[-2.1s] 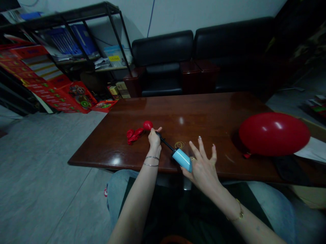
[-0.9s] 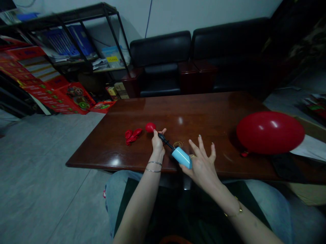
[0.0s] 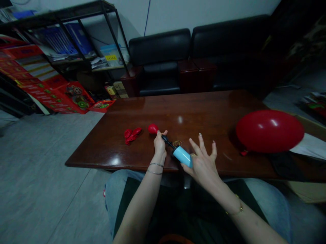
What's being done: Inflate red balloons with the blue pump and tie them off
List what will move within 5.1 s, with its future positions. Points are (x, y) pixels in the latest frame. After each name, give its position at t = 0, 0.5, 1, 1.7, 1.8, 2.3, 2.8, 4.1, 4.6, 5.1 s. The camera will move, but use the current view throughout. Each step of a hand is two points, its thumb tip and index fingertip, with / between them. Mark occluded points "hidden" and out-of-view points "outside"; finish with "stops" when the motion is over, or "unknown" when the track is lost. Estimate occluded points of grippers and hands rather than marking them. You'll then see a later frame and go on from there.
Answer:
red balloon: (153, 129) (148, 126) (156, 128) (148, 126) (149, 126) (151, 127) (154, 126) (153, 125) (146, 124) (148, 125)
blue hand pump: (183, 157) (177, 155) (183, 155) (187, 160) (187, 160) (180, 152) (185, 157) (177, 150) (183, 157) (180, 155)
left hand: (158, 130)/(164, 134) (155, 130)/(159, 133) (162, 131)/(165, 133) (154, 129)/(157, 131) (155, 130)/(158, 132) (157, 130)/(161, 132) (161, 130)/(164, 133) (160, 129)/(164, 132) (154, 126)/(158, 130) (157, 127)/(161, 132)
right hand: (183, 160)/(188, 160) (178, 160)/(182, 158) (183, 160)/(187, 159) (188, 165)/(192, 163) (187, 164)/(193, 163) (180, 157)/(185, 156) (185, 159)/(190, 159) (177, 156)/(181, 153) (184, 163)/(189, 160) (181, 160)/(185, 158)

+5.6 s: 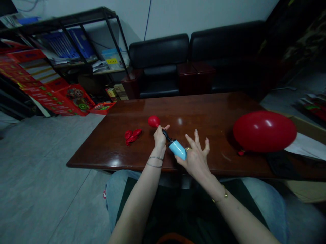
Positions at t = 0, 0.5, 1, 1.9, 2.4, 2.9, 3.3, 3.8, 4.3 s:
red balloon: (154, 121) (145, 116) (157, 121) (158, 124) (152, 122) (151, 126) (157, 127) (146, 125) (153, 125)
blue hand pump: (178, 150) (171, 141) (176, 146) (177, 148) (184, 153) (182, 152) (182, 149) (185, 155) (177, 147)
left hand: (159, 125)/(162, 129) (151, 118)/(154, 121) (164, 125)/(167, 129) (164, 128)/(168, 131) (160, 125)/(163, 128) (159, 128)/(162, 131) (164, 130)/(167, 133) (156, 126)/(159, 129) (161, 127)/(165, 130)
right hand: (179, 155)/(182, 155) (167, 145)/(174, 139) (171, 148)/(176, 144) (173, 149)/(178, 146) (180, 155)/(185, 153) (179, 155)/(185, 153) (180, 151)/(185, 151) (183, 157)/(189, 156) (175, 149)/(180, 148)

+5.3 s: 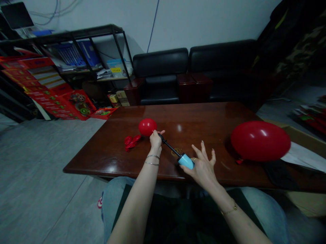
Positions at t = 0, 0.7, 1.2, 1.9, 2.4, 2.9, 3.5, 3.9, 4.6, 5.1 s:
red balloon: (148, 127) (146, 129) (158, 129) (150, 128) (148, 130) (155, 128) (149, 129) (157, 128) (148, 125) (153, 125)
blue hand pump: (186, 161) (185, 160) (180, 152) (184, 157) (189, 162) (182, 153) (194, 163) (181, 151) (185, 157) (185, 156)
left hand: (156, 129)/(160, 133) (156, 130)/(160, 133) (164, 134)/(169, 137) (161, 132)/(165, 136) (159, 131)/(163, 134) (164, 133)/(169, 136) (157, 131)/(161, 133) (165, 133)/(170, 136) (160, 130)/(164, 133) (162, 130)/(166, 133)
right hand: (183, 163)/(188, 163) (182, 162)/(187, 162) (178, 154)/(182, 155) (182, 157)/(186, 158) (186, 163)/(191, 162) (181, 154)/(185, 155) (193, 162)/(196, 164) (180, 153)/(184, 153) (183, 157)/(187, 158) (182, 156)/(187, 157)

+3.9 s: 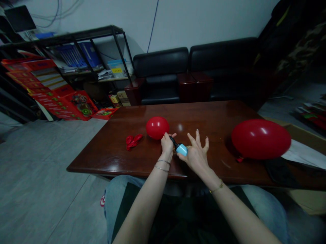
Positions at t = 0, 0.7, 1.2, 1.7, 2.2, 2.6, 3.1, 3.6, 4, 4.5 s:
red balloon: (157, 127) (148, 125) (153, 125) (150, 124) (150, 124) (148, 126) (149, 126) (153, 125) (149, 125) (150, 127)
blue hand pump: (182, 150) (185, 156) (185, 154) (184, 155) (187, 159) (185, 157) (183, 156) (182, 153) (184, 156) (184, 156)
left hand: (166, 133)/(170, 135) (160, 129)/(165, 132) (162, 129)/(166, 132) (162, 129)/(166, 132) (159, 128)/(163, 131) (160, 129)/(163, 132) (160, 129)/(163, 133) (165, 132)/(169, 135) (161, 131)/(165, 134) (162, 132)/(167, 134)
right hand: (180, 152)/(184, 152) (184, 155)/(188, 157) (183, 154)/(187, 156) (181, 155)/(186, 157) (183, 159)/(188, 160) (182, 157)/(187, 158) stops

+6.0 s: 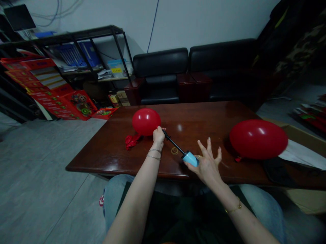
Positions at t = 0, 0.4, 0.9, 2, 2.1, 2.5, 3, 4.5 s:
red balloon: (146, 122) (156, 120) (149, 121) (153, 124) (157, 122) (149, 126) (152, 120) (151, 127)
blue hand pump: (190, 159) (180, 148) (188, 163) (180, 153) (178, 150) (189, 167) (177, 151) (180, 153)
left hand: (159, 126)/(164, 129) (166, 129)/(172, 133) (164, 131)/(170, 136) (164, 130)/(167, 135) (165, 130)/(168, 135) (161, 131)/(164, 134) (163, 129)/(167, 133) (164, 133)/(168, 136)
right hand: (188, 158)/(192, 160) (179, 149)/(182, 150) (185, 163)/(190, 165) (179, 153)/(182, 154) (176, 151)/(180, 151) (186, 166)/(191, 166) (176, 151)/(179, 151) (179, 154)/(183, 154)

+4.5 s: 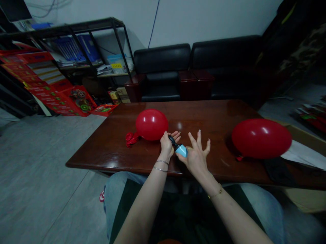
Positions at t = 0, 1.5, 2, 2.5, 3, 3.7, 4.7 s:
red balloon: (152, 125) (154, 119) (151, 123) (148, 131) (147, 118) (141, 98) (161, 113)
blue hand pump: (181, 151) (180, 151) (180, 151) (182, 150) (181, 151) (154, 150) hidden
left hand: (165, 131)/(169, 134) (170, 133)/(173, 135) (171, 133)/(173, 135) (168, 132)/(173, 135) (163, 128)/(167, 131) (143, 125)/(146, 127) (156, 133)/(156, 135)
right hand: (181, 152)/(184, 152) (177, 146)/(177, 143) (178, 147)/(178, 145) (179, 148)/(178, 145) (182, 152)/(181, 152) (156, 131)/(158, 132) (165, 140)/(164, 126)

